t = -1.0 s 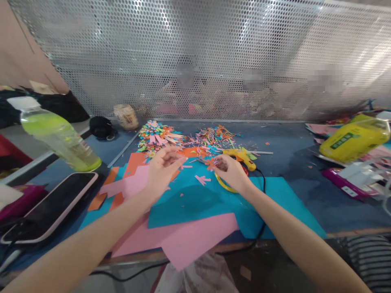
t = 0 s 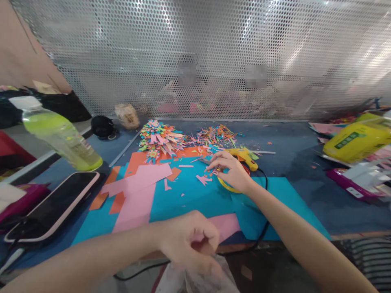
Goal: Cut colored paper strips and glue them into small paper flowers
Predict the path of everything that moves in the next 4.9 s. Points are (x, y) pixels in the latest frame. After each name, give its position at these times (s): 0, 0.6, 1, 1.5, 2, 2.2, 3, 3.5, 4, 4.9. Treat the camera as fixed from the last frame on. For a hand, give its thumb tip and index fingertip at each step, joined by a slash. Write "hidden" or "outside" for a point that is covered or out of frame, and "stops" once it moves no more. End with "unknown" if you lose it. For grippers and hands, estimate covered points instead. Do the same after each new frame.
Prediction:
yellow hot glue gun: (243, 155) (243, 155) (243, 155) (239, 153) (241, 143) (238, 144) (216, 148) (214, 149) (214, 149) (234, 153)
forked pink paper ribbon: (203, 179) (203, 179) (204, 185) (200, 182) (199, 180) (200, 180) (187, 163) (186, 163) (186, 163) (194, 168)
left hand: (221, 282)/(210, 265) (202, 185)/(197, 168) (202, 183)/(205, 174) (203, 183)/(204, 174) (195, 182)/(204, 171) (196, 181)/(205, 171) (184, 160)/(181, 155) (185, 160)/(180, 155) (185, 160)/(181, 155) (193, 168)/(190, 160)
right hand: (215, 171)/(208, 171) (215, 172)/(205, 171) (223, 163)/(211, 159) (234, 157)/(250, 154) (239, 149)/(248, 145) (237, 150)/(244, 146) (220, 158)/(224, 148) (219, 158)/(221, 148) (220, 158)/(221, 148) (234, 157)/(243, 154)

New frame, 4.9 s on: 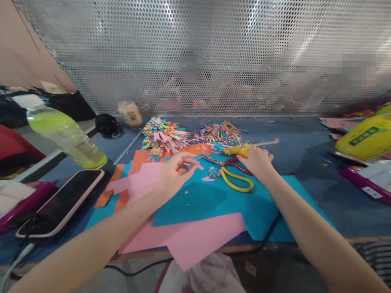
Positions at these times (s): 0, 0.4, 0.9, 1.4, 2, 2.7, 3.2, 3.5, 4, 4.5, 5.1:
forked pink paper ribbon: (198, 166) (204, 168) (201, 166) (200, 167) (203, 170) (203, 172) (208, 178) (209, 181) stops
left hand: (197, 167)/(194, 158) (200, 171)/(197, 161) (200, 168)/(200, 164) (199, 167)/(199, 167) (205, 172)/(204, 173) (205, 172)/(204, 174) (208, 177)/(209, 177) (211, 179)/(211, 179) (212, 181)/(211, 181) (212, 181)/(212, 180) (213, 180)/(212, 177)
right hand: (240, 154)/(249, 151) (217, 170)/(213, 161) (217, 176)/(210, 164) (218, 169)/(216, 163) (220, 165)/(221, 153) (218, 169)/(217, 159) stops

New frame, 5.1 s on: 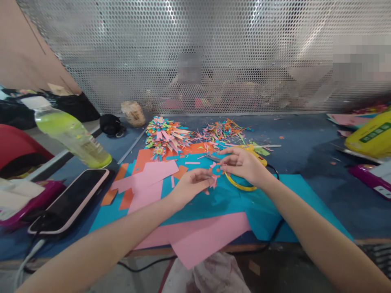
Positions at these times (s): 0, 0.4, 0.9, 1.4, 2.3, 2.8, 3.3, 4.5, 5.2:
small multicolored paper flower: (216, 170) (216, 171) (216, 171) (216, 172) (216, 170) (214, 172) (213, 173) (223, 177) (215, 179)
forked pink paper ribbon: (214, 182) (213, 184) (213, 185) (213, 185) (213, 181) (211, 184) (210, 185) (224, 189) (211, 188)
left hand: (216, 179)/(215, 176) (214, 180)/(212, 166) (214, 181)/(212, 166) (215, 180)/(212, 160) (214, 181)/(210, 162) (213, 177)/(209, 161) (213, 178)/(207, 160) (206, 169)/(202, 158) (201, 162)/(199, 162)
right hand: (221, 169)/(220, 155) (221, 171)/(219, 156) (221, 172)/(220, 157) (222, 172)/(220, 158) (222, 169)/(222, 156) (221, 173)/(219, 159) (219, 173)/(217, 160) (229, 175)/(223, 167) (229, 169)/(228, 167)

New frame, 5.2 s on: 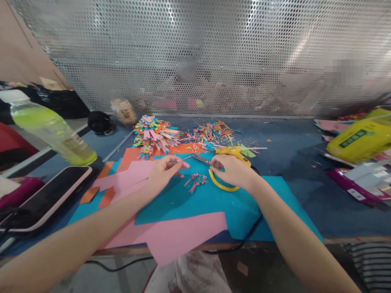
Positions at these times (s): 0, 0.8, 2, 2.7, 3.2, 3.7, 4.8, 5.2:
short pink paper strip: (185, 164) (185, 162) (173, 154) (175, 158) stops
left hand: (183, 162)/(183, 162) (183, 163)/(183, 162) (171, 152)/(169, 156) (176, 158)/(172, 158) (177, 159)/(172, 161) stops
right hand: (212, 169)/(212, 167) (229, 175)/(224, 165) (209, 176)/(217, 173) (204, 184)/(213, 178) stops

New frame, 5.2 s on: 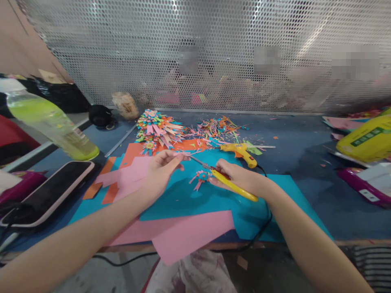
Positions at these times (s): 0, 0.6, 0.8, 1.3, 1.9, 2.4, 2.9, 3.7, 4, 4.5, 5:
short pink paper strip: (183, 156) (183, 156) (184, 156) (174, 143) (180, 153) (181, 154) (181, 155) (181, 155) (178, 150) stops
left hand: (183, 156)/(179, 157) (183, 156)/(180, 157) (183, 156)/(179, 156) (169, 142)/(170, 144) (177, 152)/(178, 154) (177, 153)/(180, 154) (178, 153)/(180, 155) (178, 153)/(181, 155) (175, 150)/(176, 152) (176, 149)/(174, 151) (176, 149)/(177, 152)
right hand: (212, 182)/(220, 177) (211, 181)/(221, 176) (211, 182)/(220, 176) (216, 177)/(225, 175) (217, 184)/(223, 180) (216, 184)/(224, 179) (217, 184)/(223, 179) (217, 184)/(224, 178) (218, 182)/(224, 177) (219, 176)/(228, 171) (218, 178)/(226, 176)

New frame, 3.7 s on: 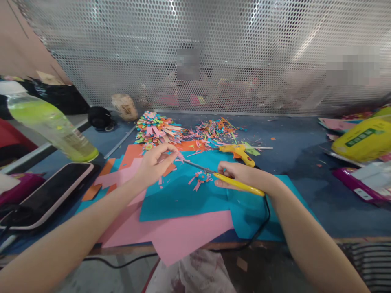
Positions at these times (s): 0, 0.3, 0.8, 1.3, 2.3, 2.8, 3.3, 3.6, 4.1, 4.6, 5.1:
left hand: (177, 154)/(180, 156) (174, 151)/(176, 153) (175, 150)/(173, 152) (175, 150)/(177, 153) (177, 153)/(178, 155) stops

